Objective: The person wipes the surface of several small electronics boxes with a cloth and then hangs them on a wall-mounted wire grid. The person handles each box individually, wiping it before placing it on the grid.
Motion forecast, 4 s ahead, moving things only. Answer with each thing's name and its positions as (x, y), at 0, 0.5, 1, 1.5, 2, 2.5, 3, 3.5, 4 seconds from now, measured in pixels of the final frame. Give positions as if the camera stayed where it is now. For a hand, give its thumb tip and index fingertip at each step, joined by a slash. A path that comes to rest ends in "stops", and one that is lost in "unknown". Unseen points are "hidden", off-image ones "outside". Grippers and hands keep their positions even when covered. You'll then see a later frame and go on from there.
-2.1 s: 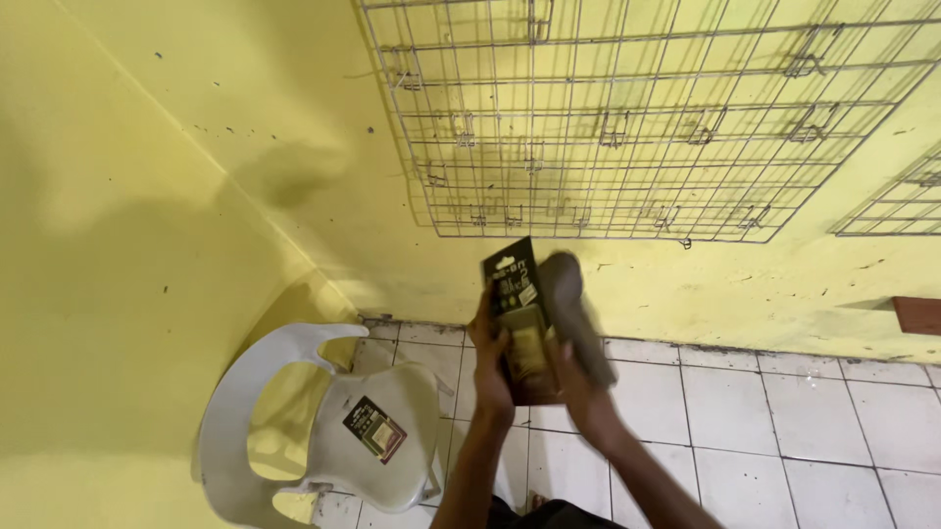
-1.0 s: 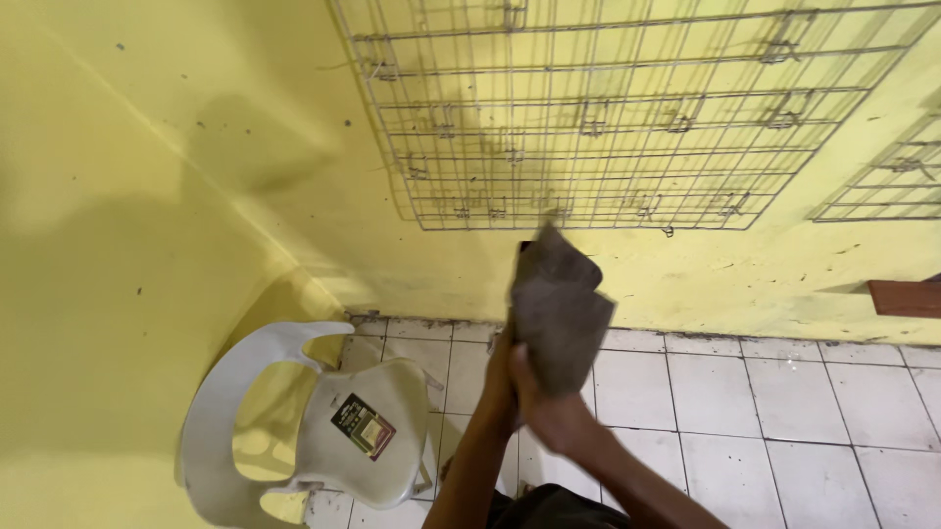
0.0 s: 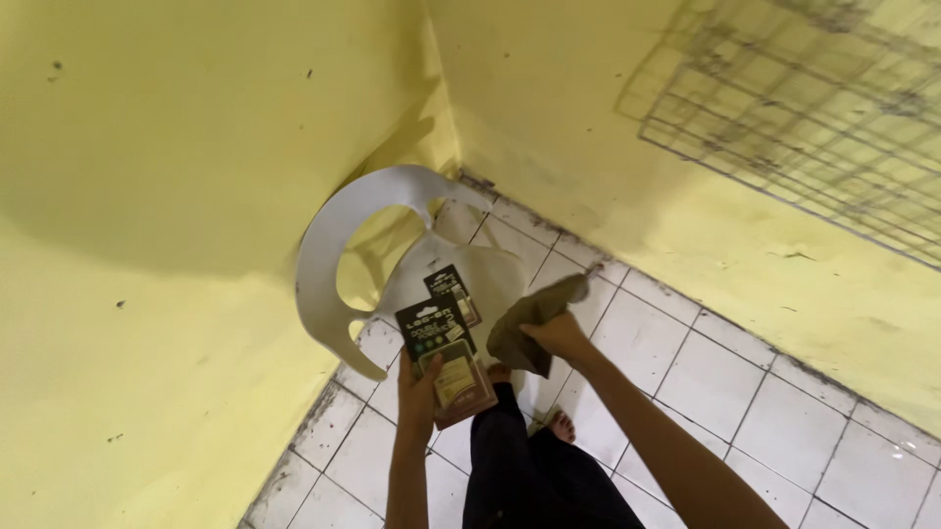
dark grey-brown cloth: (529, 323) (458, 307) (447, 328) stops
black Log-On battery pack: (445, 360) (421, 372) (540, 336) (838, 447) outside hidden hidden hidden hidden
left hand: (437, 359)/(423, 337) (415, 369)/(407, 351) (531, 332)/(534, 303) (821, 438)/(829, 398) outside unknown
right hand: (523, 328)/(535, 313) (487, 333)/(494, 313) (603, 339)/(597, 316) (871, 480)/(908, 446) outside unknown

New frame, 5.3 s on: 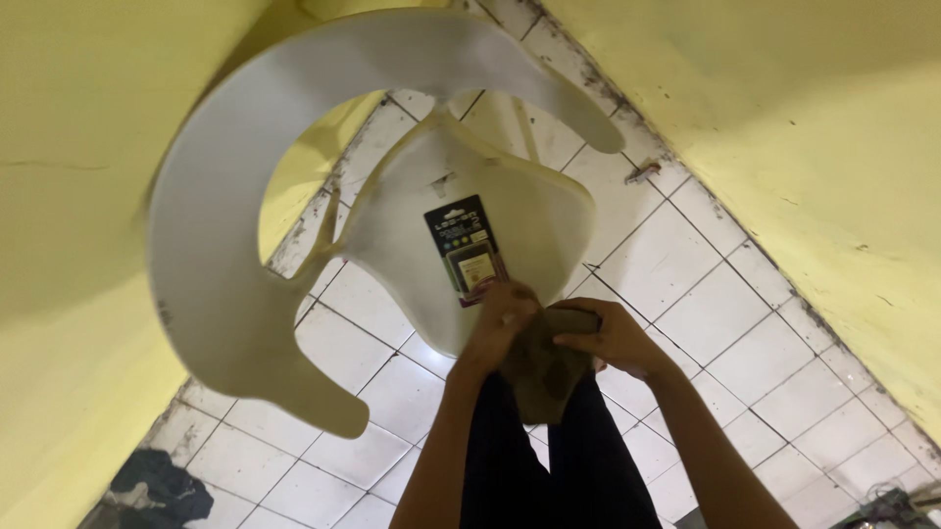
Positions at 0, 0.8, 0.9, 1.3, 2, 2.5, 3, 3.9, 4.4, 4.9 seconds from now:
dark grey-brown cloth: (547, 360) (722, 424) (848, 461) hidden hidden hidden hidden (639, 510) (612, 288) (668, 401)
black Log-On battery pack: (466, 251) (547, 311) (619, 366) outside outside outside outside (514, 375) (500, 432) outside
left hand: (531, 312)/(530, 299) (565, 322)/(537, 271) (634, 388)/(618, 324) (940, 416)/(903, 352) outside outside outside (516, 421)/(506, 381) (496, 443)/(491, 419) outside
right hand: (562, 344)/(559, 314) (694, 431)/(696, 393) (745, 459)/(781, 411) outside outside outside outside (633, 487)/(607, 454) (582, 321)/(604, 289) outside

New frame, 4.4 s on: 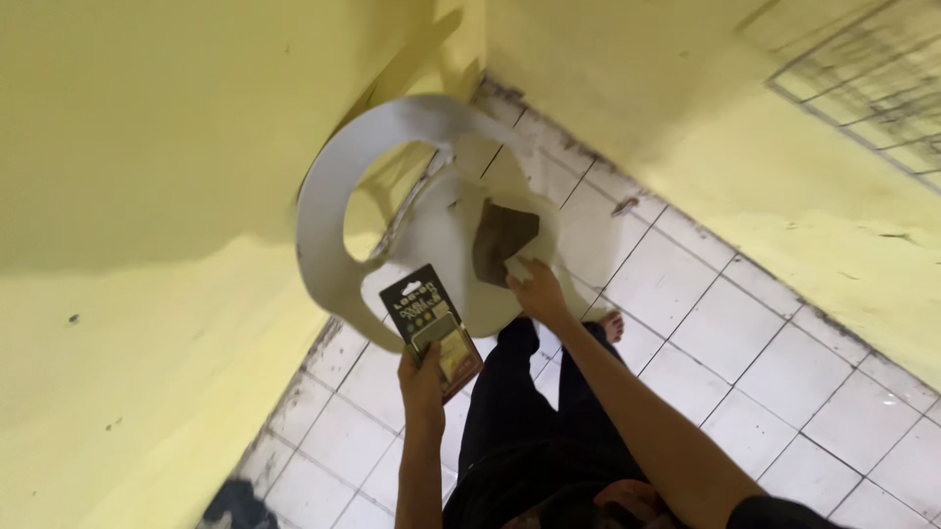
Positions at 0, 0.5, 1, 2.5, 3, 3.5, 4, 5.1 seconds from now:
dark grey-brown cloth: (501, 240) (483, 251) stops
black Log-On battery pack: (431, 331) (690, 355) outside hidden hidden hidden hidden hidden
left hand: (434, 343)/(434, 334) (680, 357)/(682, 349) outside unknown
right hand: (505, 275)/(519, 251) (714, 389)/(709, 363) outside unknown

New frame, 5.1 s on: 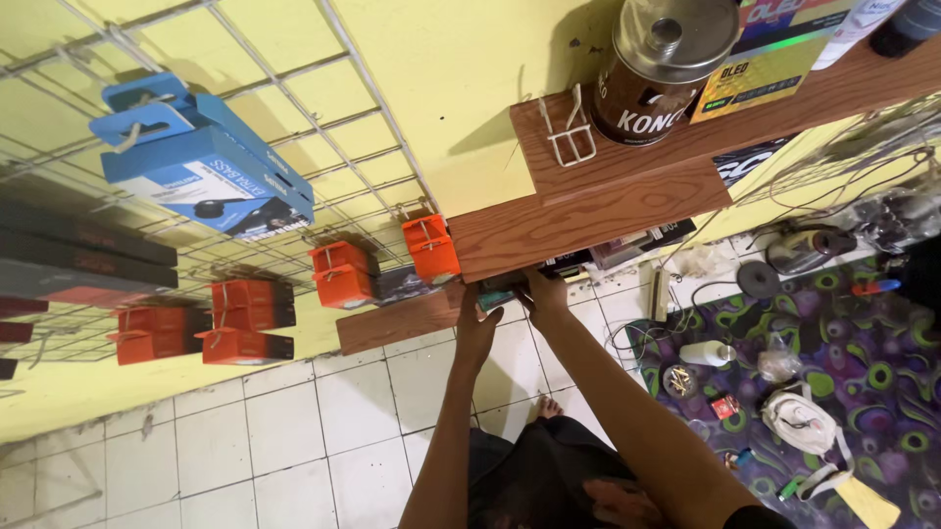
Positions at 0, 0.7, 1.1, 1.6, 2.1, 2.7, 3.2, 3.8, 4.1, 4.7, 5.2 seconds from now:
black Log-On battery pack: (515, 287) (523, 281) (524, 290) (455, 399) outside outside outside outside outside outside outside
left hand: (501, 312)/(478, 280) (478, 310)/(462, 290) (466, 315)/(481, 300) (463, 422)/(435, 395) outside outside outside outside outside outside outside
right hand: (524, 265)/(530, 270) (521, 276)/(529, 272) (531, 291)/(536, 282) (473, 416)/(478, 368) outside/(176, 506) outside outside outside outside outside outside

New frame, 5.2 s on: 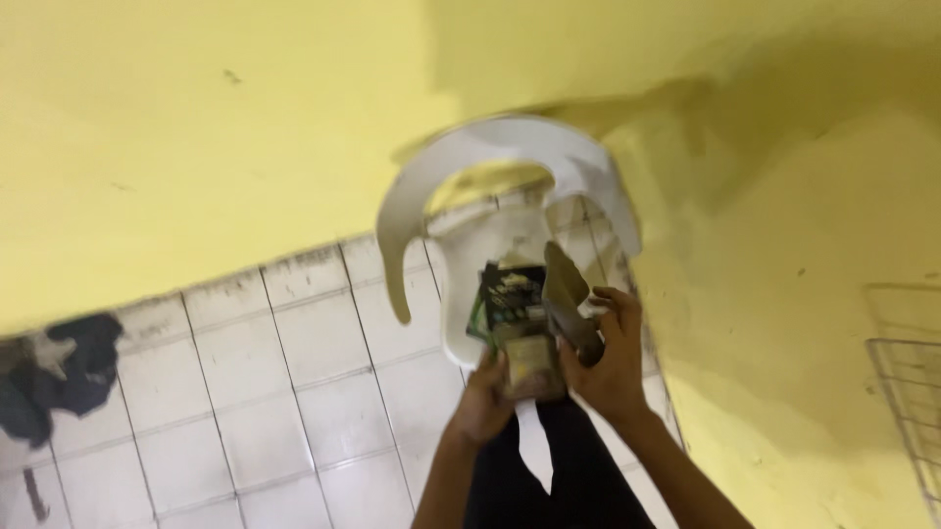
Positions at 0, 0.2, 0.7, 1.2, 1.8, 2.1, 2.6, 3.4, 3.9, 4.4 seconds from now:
dark grey-brown cloth: (570, 301) (587, 269) (688, 261) (641, 343) (664, 386) (657, 436) (868, 307) (543, 400) (545, 329) (693, 394)
black Log-On battery pack: (522, 331) (553, 353) (638, 373) (594, 234) (615, 327) (600, 283) (665, 487) (501, 401) (477, 423) (685, 437)
black and green battery pack: (494, 294) (504, 310) stops
left hand: (502, 355)/(510, 329) (555, 376)/(559, 337) (587, 400)/(583, 336) (564, 371)/(588, 316) (600, 379)/(612, 310) (517, 375)/(600, 317) (617, 428)/(716, 442) (503, 423)/(467, 389) (474, 436)/(461, 420) (673, 441)/(670, 421)
right hand: (565, 341)/(590, 324) (568, 347)/(602, 278) (726, 246)/(676, 240) (616, 476)/(595, 406) (658, 494)/(655, 387) outside/(580, 487) (735, 408)/(719, 252) (552, 423)/(542, 388) (544, 341)/(549, 321) (685, 474)/(696, 437)

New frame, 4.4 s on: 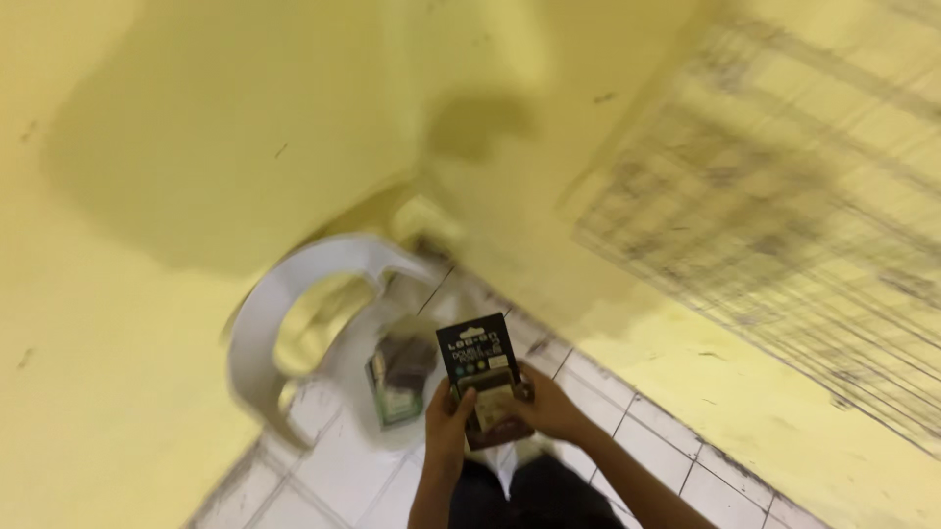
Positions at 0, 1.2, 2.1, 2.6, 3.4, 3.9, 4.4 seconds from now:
dark grey-brown cloth: (409, 356) (409, 356) (409, 356) (409, 356) (382, 344) (473, 346) (687, 315)
green battery pack: (394, 394) (394, 394) (394, 394) (394, 394) (367, 379) (448, 358) (638, 280)

